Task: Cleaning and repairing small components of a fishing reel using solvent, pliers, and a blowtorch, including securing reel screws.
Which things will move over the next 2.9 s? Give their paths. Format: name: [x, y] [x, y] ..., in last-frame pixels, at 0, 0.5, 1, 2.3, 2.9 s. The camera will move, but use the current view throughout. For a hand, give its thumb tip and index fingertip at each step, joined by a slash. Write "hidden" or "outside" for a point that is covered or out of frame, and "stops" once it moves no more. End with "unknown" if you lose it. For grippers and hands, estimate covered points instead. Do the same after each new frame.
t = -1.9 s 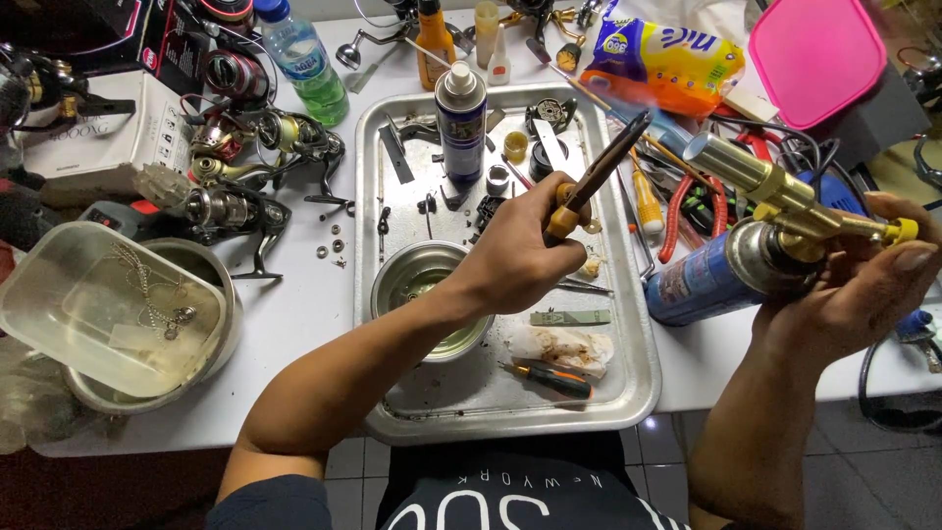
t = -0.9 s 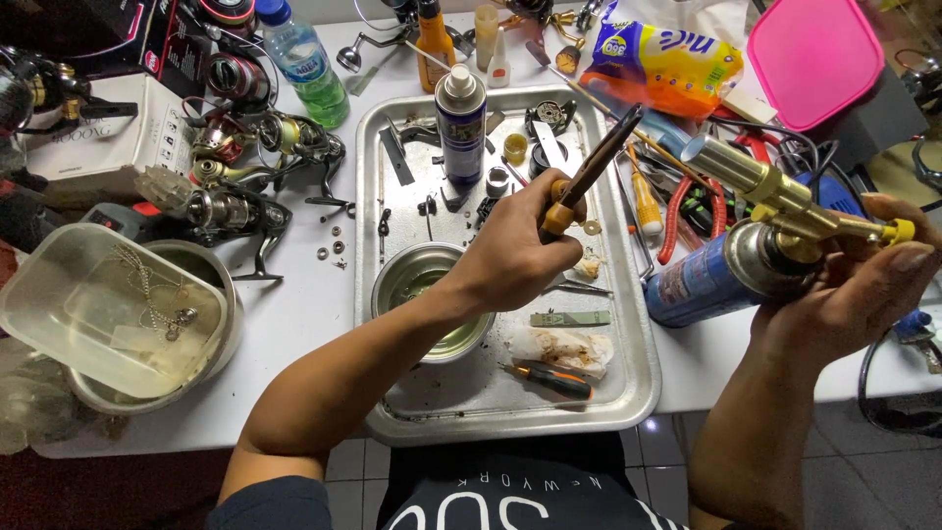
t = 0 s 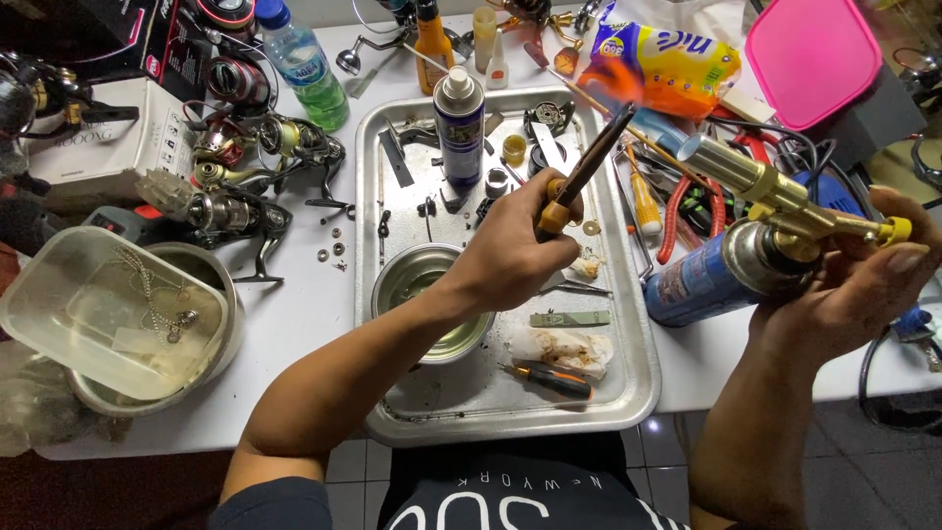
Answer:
right hand: [916, 254]/[881, 204] [915, 251]/[878, 206] [916, 253]/[879, 204] [912, 251]/[877, 208] [919, 246]/[872, 239]

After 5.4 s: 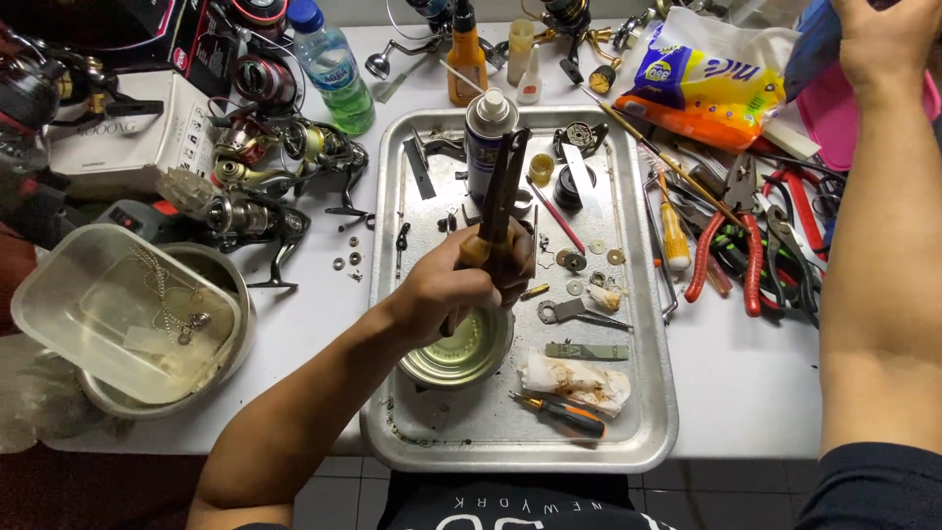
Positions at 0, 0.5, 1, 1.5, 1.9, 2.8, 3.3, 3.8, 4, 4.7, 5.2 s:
yellow-handled needle-nose pliers: [490, 228] [455, 255] [441, 279] [451, 299] [395, 278] [327, 252] [290, 258] [295, 275] [293, 273] [286, 273] [331, 316]
small metal ball bearing: [521, 135] [484, 166] [493, 211] [527, 274] [463, 233] [405, 183] [371, 180] [376, 210] [371, 211] [360, 213] [406, 281]
small steel solvent bowl: [455, 333] [455, 333] [455, 333] [455, 333] [455, 333] [406, 335] [309, 339] [327, 331] [327, 325] [327, 292] [313, 288]
left hand: [495, 301]/[519, 267] [461, 323]/[478, 293] [445, 324]/[453, 298] [437, 335]/[433, 305] [397, 315]/[379, 291] [322, 297]/[306, 269] [295, 301]/[268, 272] [302, 310]/[271, 290] [299, 310]/[269, 294] [286, 314]/[259, 297] [325, 351]/[310, 324]

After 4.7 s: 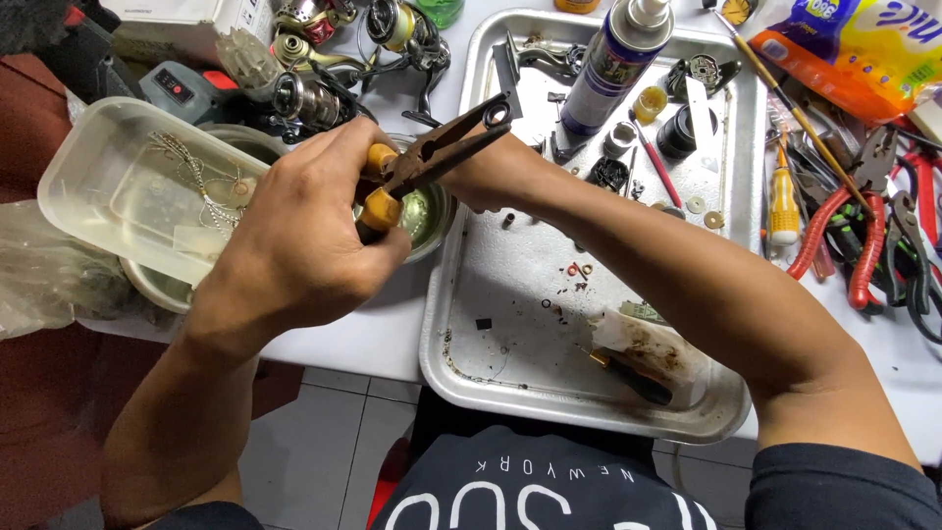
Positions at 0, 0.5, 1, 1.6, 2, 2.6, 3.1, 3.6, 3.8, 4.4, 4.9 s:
yellow-handled needle-nose pliers: [396, 177] [424, 238] [490, 284] [503, 287] [495, 290] [494, 288] [486, 285] stops
small metal ball bearing: [497, 115] [510, 210] [544, 283] [544, 294] [547, 296] [537, 292] [535, 289] [535, 291] [534, 291] hidden hidden
dark slip-joint pliers: [910, 238] [910, 238] [910, 238] [911, 233] [897, 230] [773, 285] [574, 295] [545, 291] [542, 292] [529, 287] [523, 286]
left hand: [388, 226]/[363, 200] [409, 275]/[395, 241] [436, 300]/[443, 271] [449, 271]/[453, 267] [451, 279]/[456, 264] [453, 270]/[449, 272] [467, 275]/[445, 269] [468, 274]/[445, 272] [464, 273]/[444, 271] stops
right hand: [420, 163]/[435, 185] [538, 179]/[530, 174] [918, 206]/[930, 208] [893, 239]/[936, 238] [850, 270]/[919, 233] [775, 335]/[770, 255] [577, 315]/[590, 284] [582, 296]/[575, 282] [569, 285]/[579, 282] stops

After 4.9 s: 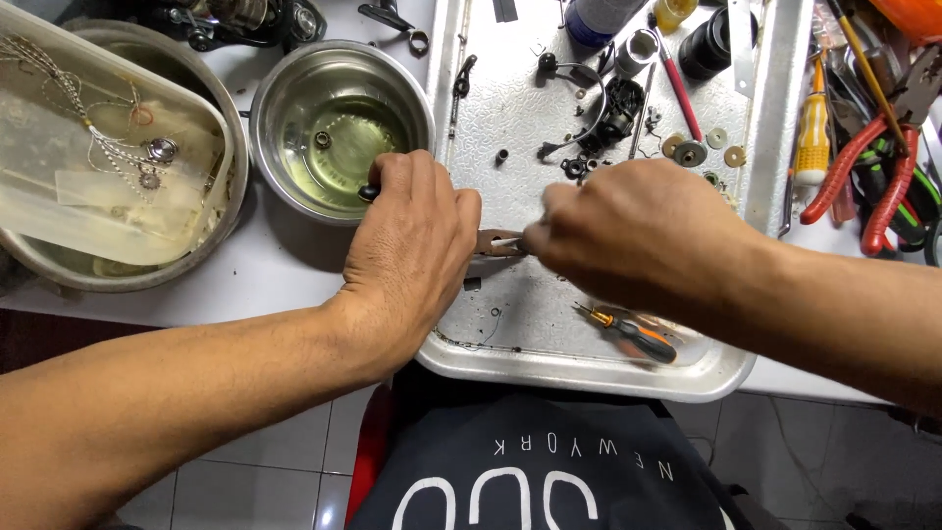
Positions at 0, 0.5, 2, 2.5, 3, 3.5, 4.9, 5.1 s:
yellow-handled needle-nose pliers: [480, 243] [481, 246] [741, 291] [838, 328] outside [904, 335] stops
dark slip-joint pliers: [524, 243] hidden outside outside outside [702, 190] [526, 247] [525, 246]
left hand: [446, 223]/[420, 223] [445, 222]/[419, 223] [690, 305]/[710, 264] unknown
right hand: [577, 234]/[589, 231] [567, 240]/[587, 231] outside/[903, 199] outside/[930, 210] outside/[925, 186] [722, 240]/[669, 157] [542, 284]/[556, 310] [534, 283]/[541, 308]

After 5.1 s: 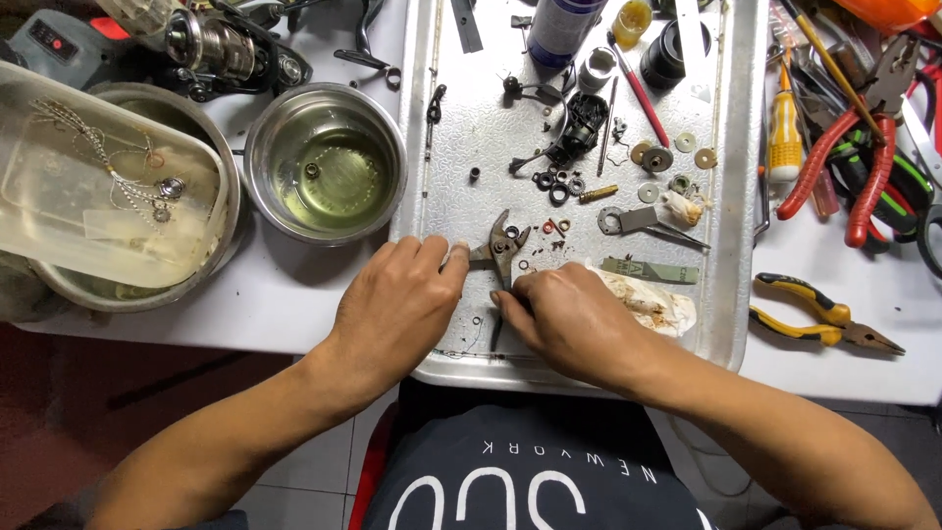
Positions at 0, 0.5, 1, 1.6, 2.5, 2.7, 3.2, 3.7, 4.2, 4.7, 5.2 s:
dark slip-joint pliers: [500, 261] [499, 262] [500, 259] [494, 256] [494, 258] [495, 254] [491, 249] [491, 254] [488, 236] [483, 239] [490, 242]
black and orange screwdriver: [647, 346] [647, 346] [647, 346] [647, 346] [647, 346] [647, 346] [634, 341] [635, 225] [653, 198] [602, 224] [600, 226]
left hand: [449, 271]/[457, 252] [461, 282]/[469, 253] [451, 273]/[452, 268] [444, 281]/[448, 272] [495, 295]/[467, 264] [499, 303]/[473, 272] [482, 291]/[466, 292] [467, 284]/[466, 302] [469, 263]/[460, 278] [457, 268]/[455, 285] [477, 292]/[470, 268]
right hand: [507, 294]/[518, 318] [500, 304]/[510, 314] [491, 298]/[508, 311] [491, 295]/[511, 317] [585, 289]/[591, 304] [630, 276]/[637, 278] [616, 362]/[638, 333] [623, 244]/[635, 214] [635, 227]/[636, 190] [581, 242]/[590, 217] [578, 249]/[582, 225]

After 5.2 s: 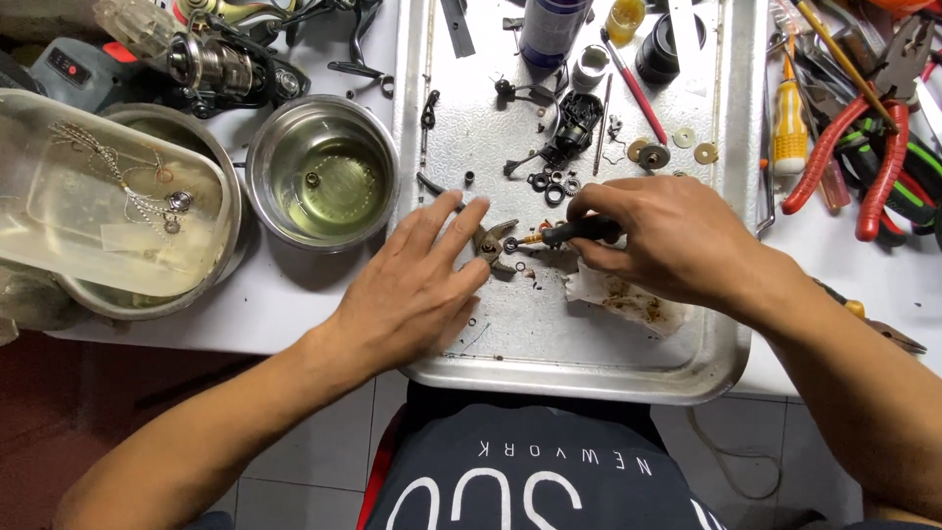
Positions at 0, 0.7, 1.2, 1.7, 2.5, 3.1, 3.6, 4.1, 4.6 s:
small metal ball bearing: [511, 244] [517, 245] [524, 250] [526, 250] [559, 231] [513, 219] [519, 225] [513, 220] [507, 215]
dark slip-joint pliers: [483, 246] [484, 249] [494, 250] [498, 249] [521, 267] [500, 259] [505, 263] [512, 267] [494, 257]
black and orange screwdriver: [577, 230] [570, 230] [574, 232] [601, 237] [696, 231] [587, 230] [569, 228] [557, 232] [664, 192]
left hand: [471, 295]/[463, 271] [472, 291]/[470, 243] [465, 268]/[478, 243] [471, 272]/[477, 244] [488, 260]/[503, 278] [473, 259]/[495, 271] [476, 268]/[504, 277] [482, 270]/[508, 279] [469, 257]/[494, 272]
right hand: [571, 250]/[576, 226] [567, 248]/[577, 223] [575, 250]/[582, 226] [596, 260]/[600, 236] [675, 257]/[674, 219] [594, 250]/[598, 216] [576, 248]/[577, 209] [567, 252]/[569, 212] [669, 219]/[686, 190]

